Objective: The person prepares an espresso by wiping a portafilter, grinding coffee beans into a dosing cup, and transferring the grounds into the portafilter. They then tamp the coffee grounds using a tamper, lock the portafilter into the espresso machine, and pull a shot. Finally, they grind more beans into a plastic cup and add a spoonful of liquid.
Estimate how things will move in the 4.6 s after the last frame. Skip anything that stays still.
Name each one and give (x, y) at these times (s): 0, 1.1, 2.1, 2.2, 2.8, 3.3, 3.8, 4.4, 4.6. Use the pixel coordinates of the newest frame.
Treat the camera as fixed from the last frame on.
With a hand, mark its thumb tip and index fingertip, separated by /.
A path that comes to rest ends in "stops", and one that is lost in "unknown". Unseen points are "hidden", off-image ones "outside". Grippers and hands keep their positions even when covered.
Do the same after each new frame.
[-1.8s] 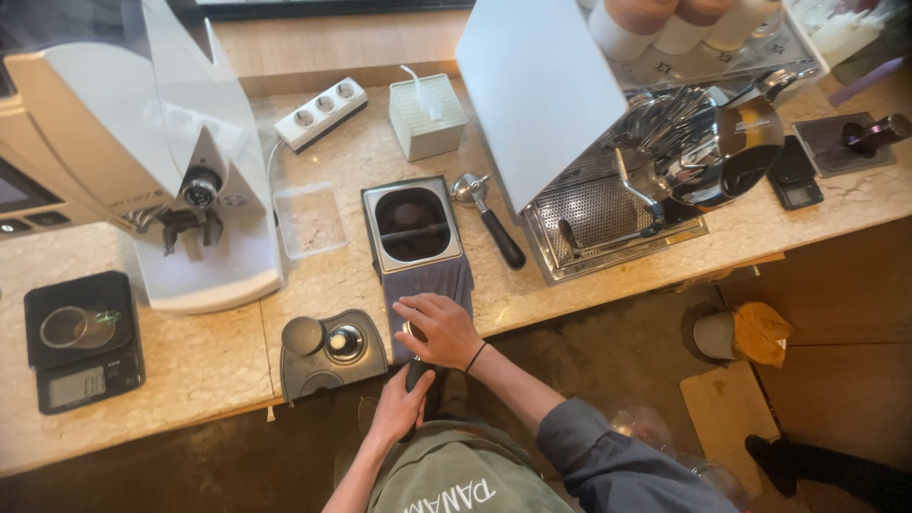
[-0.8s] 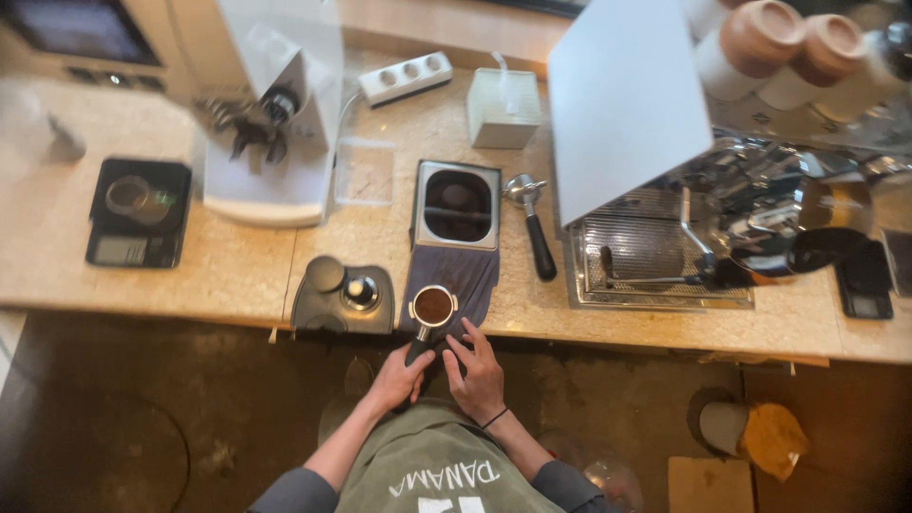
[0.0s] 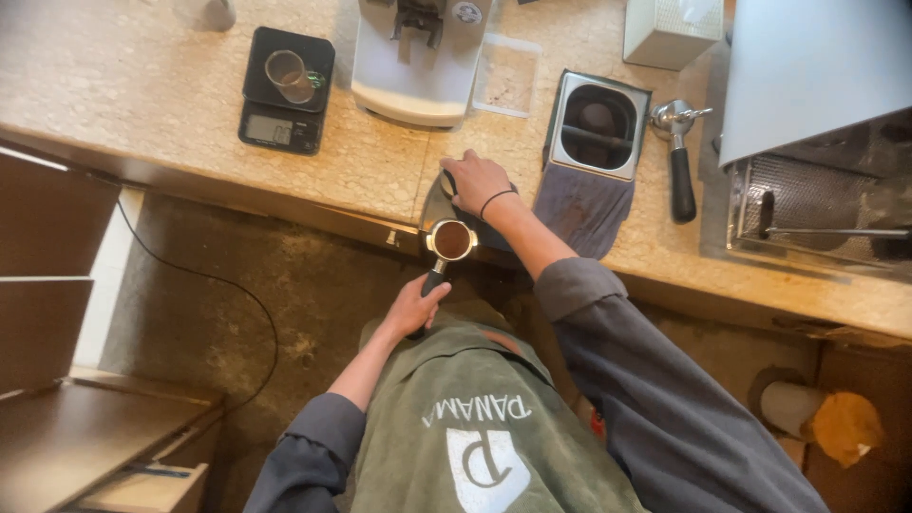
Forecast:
round dark coffee distributor: (449, 182) (449, 234) (450, 236) (448, 240) (445, 220) (439, 193) (451, 191) stops
right hand: (458, 202)/(446, 169) (435, 238)/(472, 239) (438, 240)/(462, 234) (436, 225)/(475, 242) (424, 233)/(441, 210) (429, 200)/(433, 171) (445, 271)/(470, 240) (494, 218)/(502, 210) (484, 220)/(511, 212)

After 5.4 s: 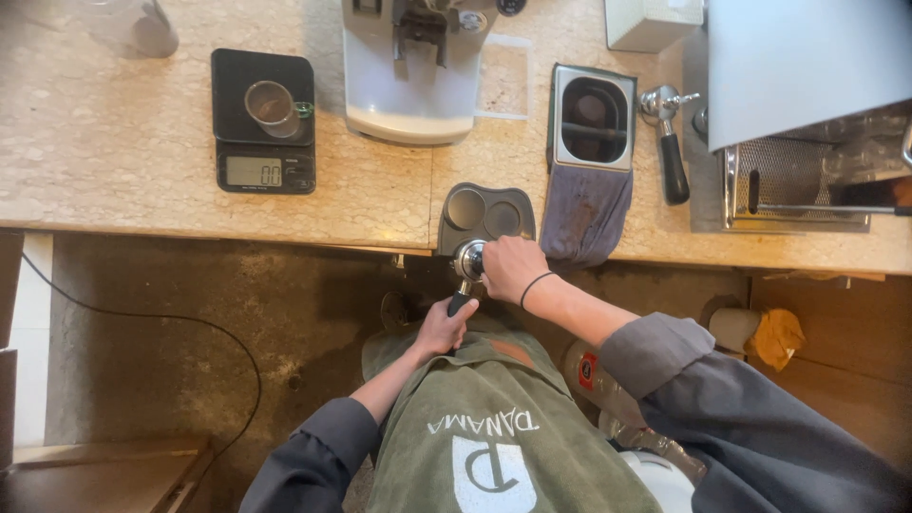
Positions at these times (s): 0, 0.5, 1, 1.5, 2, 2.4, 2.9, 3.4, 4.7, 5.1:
black-handled portafilter with coffee grounds: (465, 286) (465, 285) (464, 293) (456, 290) (461, 307) (557, 311) (804, 302) (902, 219) outside outside
steel tamper with black handle: (476, 259) (473, 257) (470, 266) (499, 224) (511, 222) (520, 221) stops
left hand: (476, 300)/(467, 320) (471, 300)/(458, 316) (479, 305)/(463, 326) (466, 316)/(450, 327) (480, 329)/(469, 352) (562, 329)/(571, 340) (825, 318)/(792, 324) (780, 231)/(767, 258) outside outside
right hand: (483, 279)/(502, 265) (479, 276)/(498, 264) (476, 258)/(474, 261) (489, 230)/(504, 224) (504, 214)/(508, 209) (652, 269)/(646, 261) (779, 305)/(760, 303) (898, 205)/(888, 218) outside outside

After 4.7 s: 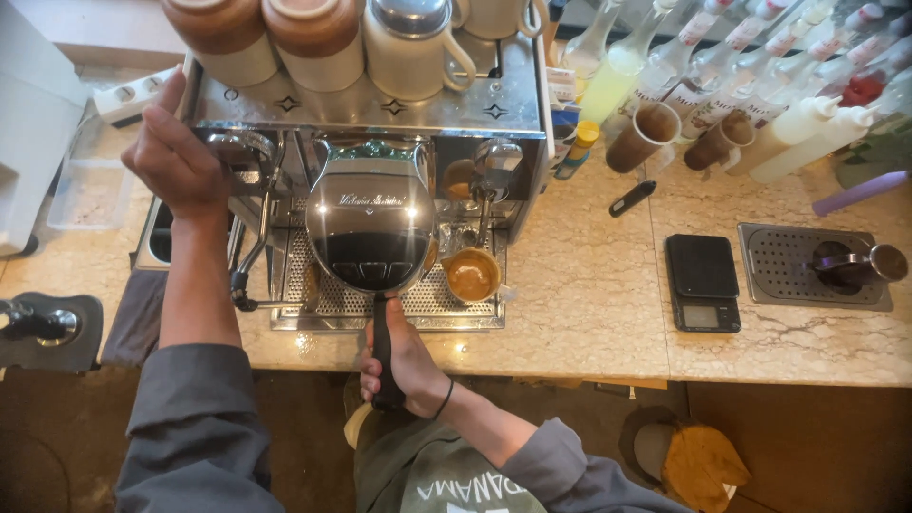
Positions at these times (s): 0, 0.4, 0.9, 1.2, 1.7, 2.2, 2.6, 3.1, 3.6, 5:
black-handled portafilter with coffee grounds: (383, 316) (377, 318) (356, 338) (356, 338) (356, 338) (356, 338) (356, 338) (360, 327) stops
small glass espresso cup: (472, 275) (472, 275) (472, 275) (472, 275) (463, 273) (435, 275) hidden hidden hidden hidden
left hand: (148, 114)/(169, 73) (148, 113)/(161, 74) (142, 120)/(161, 76) (137, 119)/(158, 80) (134, 118)/(157, 81) (134, 119)/(156, 81) (130, 119)/(150, 80) (136, 116)/(155, 78) stops
right hand: (394, 292)/(371, 342) (386, 300)/(363, 342) (340, 326)/(338, 287) (314, 314)/(323, 290) (487, 296)/(488, 287) (428, 281)/(428, 276) (391, 334)/(384, 334) (343, 355)/(355, 352) stops

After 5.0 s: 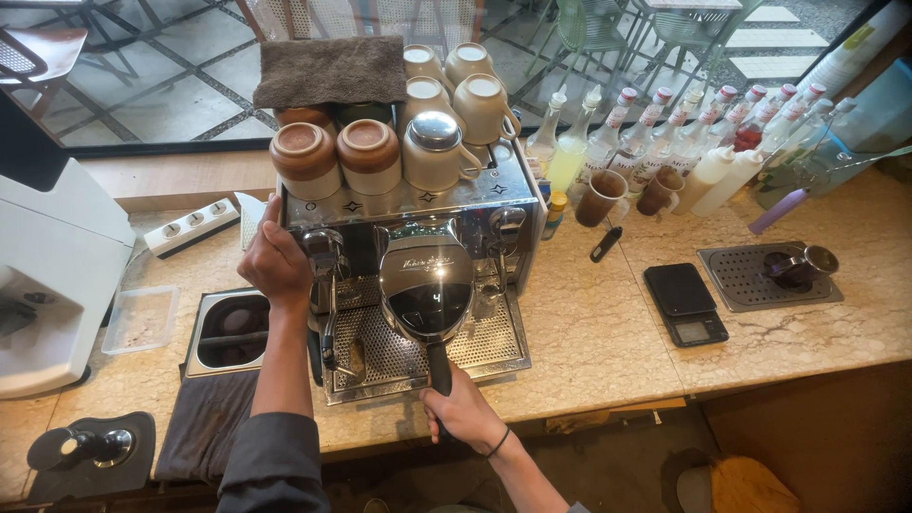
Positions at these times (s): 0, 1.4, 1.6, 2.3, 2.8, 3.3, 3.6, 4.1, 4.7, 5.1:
right hand: (422, 393)/(433, 387) (421, 393)/(432, 388) (420, 393)/(433, 388) (421, 393)/(431, 391) (422, 394)/(434, 392) (422, 395)/(430, 391) (423, 395)/(430, 391) (420, 394)/(427, 386) (423, 394)/(444, 350) (420, 392)/(450, 333)

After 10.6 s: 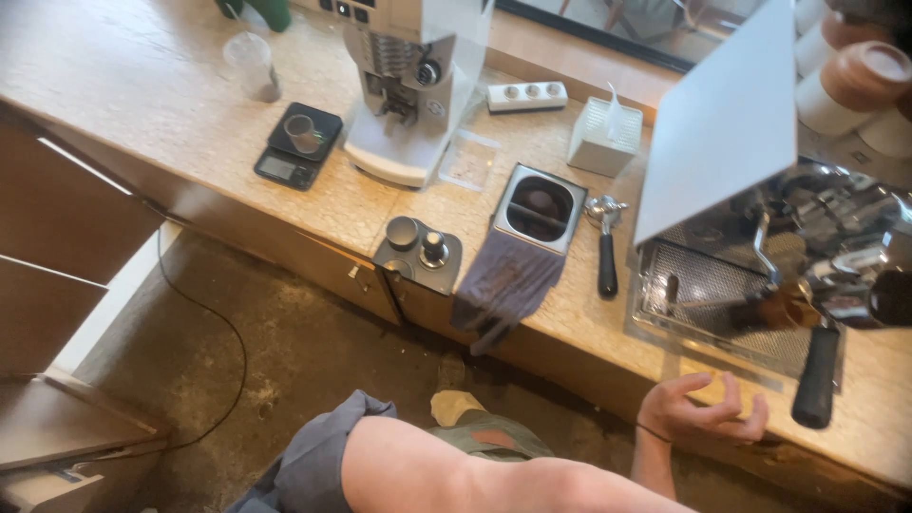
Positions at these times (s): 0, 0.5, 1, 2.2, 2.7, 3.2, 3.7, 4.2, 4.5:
clear dosing cup: (302, 134) (302, 134) (302, 134) (378, 116) (390, 114) (392, 117) (395, 112) stops
right hand: (719, 377)/(727, 376) (524, 168)/(521, 169) outside outside outside outside stops

